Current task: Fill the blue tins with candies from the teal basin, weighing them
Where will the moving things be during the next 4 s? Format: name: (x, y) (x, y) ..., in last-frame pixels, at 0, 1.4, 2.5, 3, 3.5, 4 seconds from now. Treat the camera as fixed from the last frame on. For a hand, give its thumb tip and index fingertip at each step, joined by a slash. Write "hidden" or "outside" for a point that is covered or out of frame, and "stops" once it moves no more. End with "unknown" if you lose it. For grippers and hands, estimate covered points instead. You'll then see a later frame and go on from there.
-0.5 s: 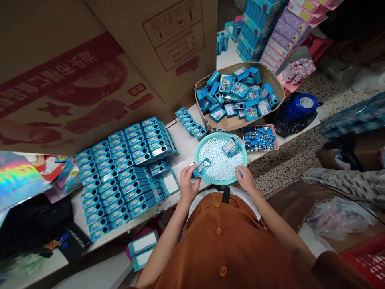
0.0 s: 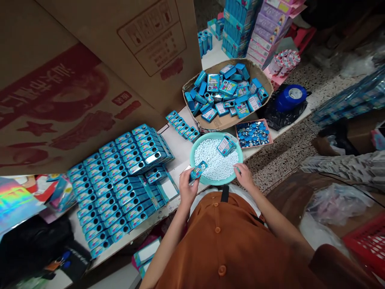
blue candy tin: (199, 170) (185, 181) (187, 175) (188, 174) (160, 185) (161, 180)
left hand: (198, 176)/(195, 169) (186, 184)/(180, 182) (192, 199)/(183, 194) (191, 180)/(183, 173) (159, 191)/(162, 184) (157, 184)/(161, 179)
right hand: (235, 169)/(232, 167) (233, 165)/(230, 164) (232, 171)/(229, 170) (231, 171)/(229, 169) (230, 171)/(228, 170) (229, 174)/(227, 172)

